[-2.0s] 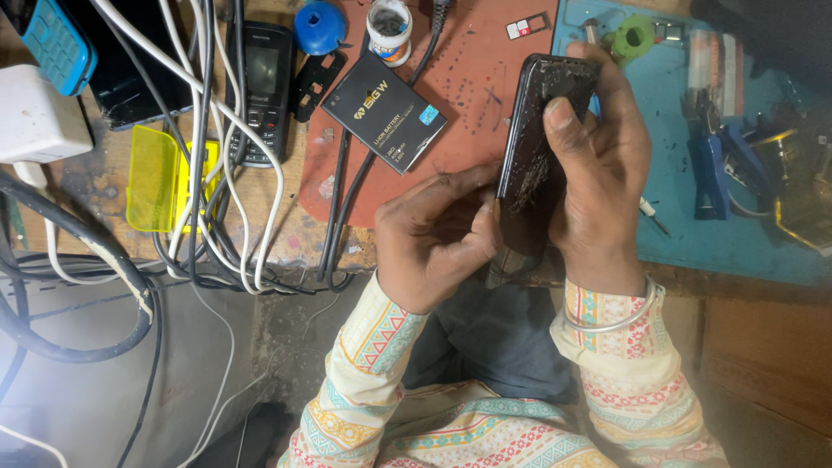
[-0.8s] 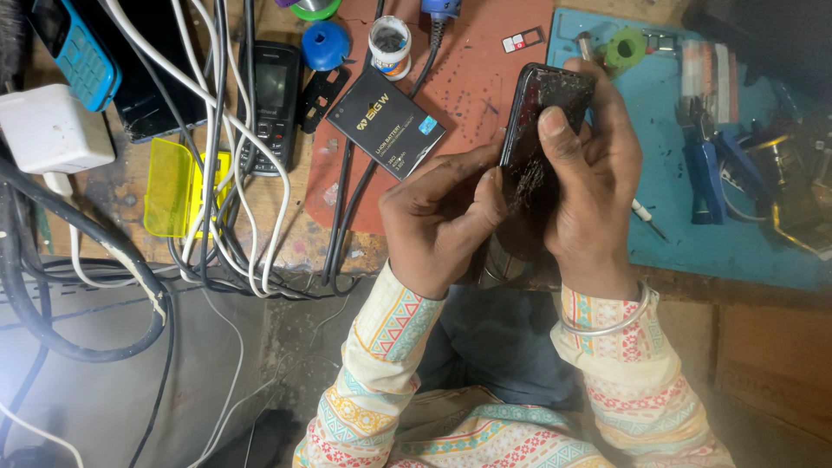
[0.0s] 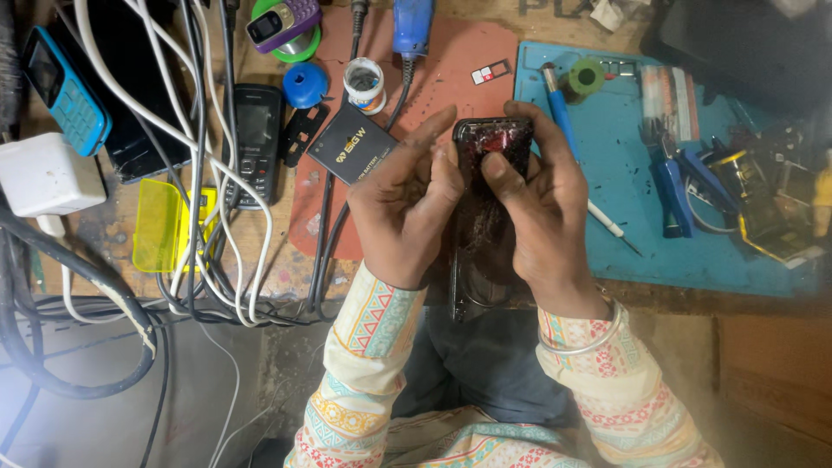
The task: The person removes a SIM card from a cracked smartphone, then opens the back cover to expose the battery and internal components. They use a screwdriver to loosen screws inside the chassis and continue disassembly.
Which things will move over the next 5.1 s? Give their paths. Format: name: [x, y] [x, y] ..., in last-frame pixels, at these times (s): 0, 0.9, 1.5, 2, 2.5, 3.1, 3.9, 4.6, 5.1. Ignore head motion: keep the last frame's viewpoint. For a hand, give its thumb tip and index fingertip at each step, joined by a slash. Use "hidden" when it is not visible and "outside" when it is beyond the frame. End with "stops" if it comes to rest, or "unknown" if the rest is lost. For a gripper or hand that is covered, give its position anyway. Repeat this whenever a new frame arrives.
cracked smartphone body: [489, 214] [470, 251] [430, 183] [416, 188] [421, 194] [398, 195] [375, 204] [380, 207] [387, 208]
black phone back cover: hidden hidden [436, 177] [424, 182] [430, 187] [436, 166] [452, 159] [467, 157] [478, 162]
left hand: [451, 154]/[451, 117] [413, 146]/[427, 141] [458, 231]/[381, 143] [463, 246]/[362, 143] [465, 255]/[368, 144] [433, 249]/[397, 135] [378, 247]/[409, 182] [368, 250]/[386, 184] [366, 259]/[395, 187]
right hand: [495, 161]/[509, 108] [476, 206]/[457, 154] [496, 266]/[535, 236] [503, 291]/[504, 248] [497, 292]/[490, 249] [511, 267]/[512, 215] [524, 245]/[524, 204] [552, 226]/[543, 196] [520, 221]/[524, 192]

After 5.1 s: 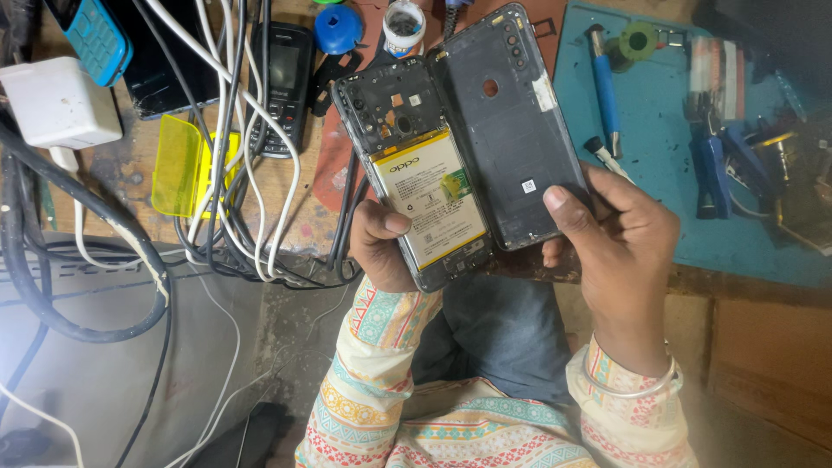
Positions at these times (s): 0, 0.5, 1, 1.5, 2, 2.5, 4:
cracked smartphone body: [412, 172] [419, 174] [429, 174] [432, 171] [428, 176] [426, 177] [407, 181]
black phone back cover: [514, 127] [513, 133] [508, 132] [522, 129] [536, 129] [541, 131] [543, 154]
left hand: [388, 223]/[421, 150] [408, 226]/[451, 161] [444, 232]/[475, 170] [425, 221]/[460, 173] [397, 212]/[438, 161] [397, 215]/[432, 155] [391, 221]/[417, 105]
right hand: [553, 191]/[558, 163] [556, 194]/[559, 167] [550, 197]/[557, 171] [560, 192]/[563, 168] [582, 190]/[579, 168] [586, 192]/[584, 167] [578, 229]/[592, 209]

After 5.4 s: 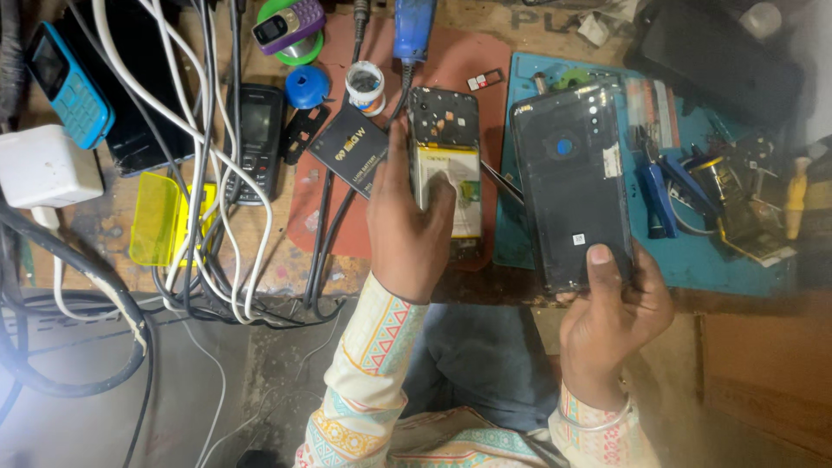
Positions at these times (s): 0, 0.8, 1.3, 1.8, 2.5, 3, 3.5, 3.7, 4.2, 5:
black phone back cover: [575, 189] [561, 186] [558, 188] [554, 189] [540, 196] [523, 214] [514, 219] [512, 219] [497, 225] [592, 182]
right hand: [599, 252]/[610, 229] [589, 259]/[605, 233] [587, 257]/[600, 234] [584, 256]/[602, 234] [523, 287]/[549, 268] [502, 304]/[536, 286] [497, 306]/[528, 290] [491, 309]/[524, 293] [497, 303]/[532, 296] [579, 260]/[610, 252]

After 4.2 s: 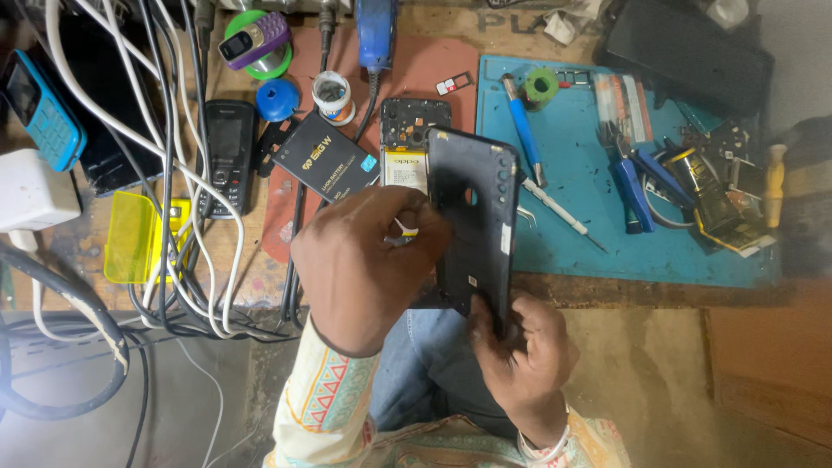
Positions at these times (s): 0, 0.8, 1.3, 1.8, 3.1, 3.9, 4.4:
cracked smartphone body: [407, 169] [407, 169] [407, 169] [407, 169] [407, 206] [446, 183] [424, 232]
black phone back cover: [473, 227] [566, 178] [563, 164] [515, 159] stops
black BIG W battery: [325, 160] [325, 160] [325, 160] [325, 160] [325, 160] [325, 160] [302, 137]
left hand: [425, 218]/[414, 211] [396, 315]/[385, 311] [405, 335]/[394, 308] [365, 270]/[357, 249] [349, 201]/[432, 171] [380, 252]/[352, 182] [320, 199]/[296, 155]
right hand: [481, 306]/[514, 297] [560, 259]/[591, 249] [583, 222]/[605, 201] [517, 261]/[547, 238] [401, 306]/[495, 203] [466, 292]/[514, 190] [466, 282]/[485, 200]

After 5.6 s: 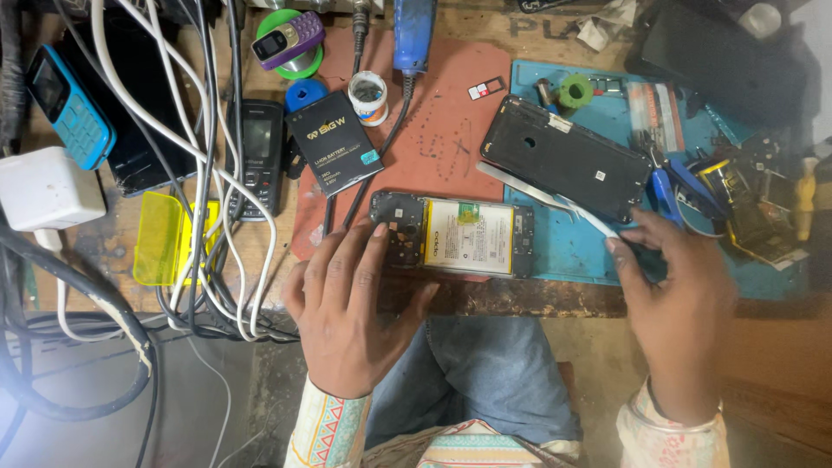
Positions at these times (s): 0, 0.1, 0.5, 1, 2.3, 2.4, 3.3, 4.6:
white precision screwdriver: [598, 224] [597, 233] [611, 242] [703, 235] [438, 156] [439, 156] [429, 166] [434, 150]
left hand: [427, 286]/[379, 226] [416, 284]/[369, 235] [411, 277]/[372, 241] [414, 274]/[374, 242] [416, 271]/[377, 242] [416, 271]/[377, 241] [417, 272]/[376, 241] [632, 139]/[626, 146]
right hand: [611, 244]/[636, 216] [617, 259]/[643, 227] [613, 264]/[628, 240] [690, 268]/[713, 228] [427, 186]/[442, 120] [429, 188]/[442, 125] [412, 197]/[422, 134] [416, 179]/[439, 102]

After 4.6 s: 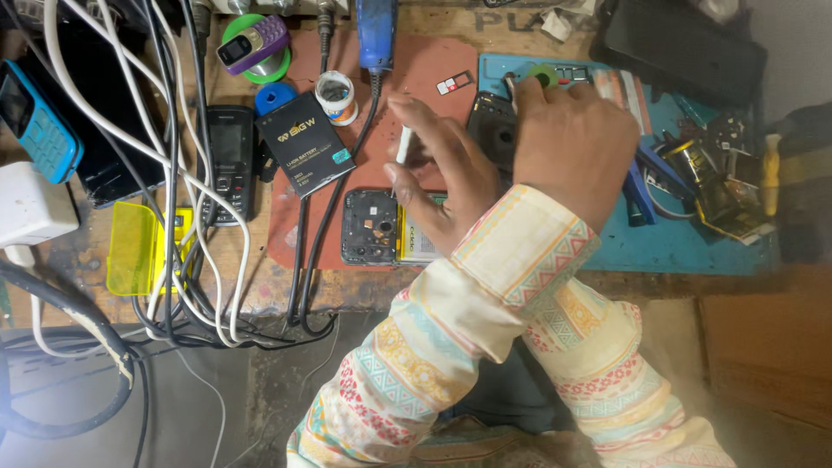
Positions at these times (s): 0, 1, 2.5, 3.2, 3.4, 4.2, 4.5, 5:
white precision screwdriver: [404, 146] [410, 149] [596, 225] stops
green precision screwdriver: hidden hidden [677, 244] [680, 242] [674, 243] [644, 249] [498, 174] [441, 154]
left hand: [598, 125]/[593, 132] [301, 211]/[283, 196] [384, 235]/[369, 206] [361, 284]/[349, 278] [357, 304]/[345, 295] [377, 284]/[355, 268] [378, 279]/[354, 261] [377, 275]/[356, 259]
right hand: [387, 174]/[401, 96] [406, 174]/[425, 98] [646, 231]/[673, 240] [659, 233]/[684, 231] [717, 239]/[736, 236] [612, 259]/[716, 250] [484, 203]/[576, 162] [425, 185]/[474, 126]

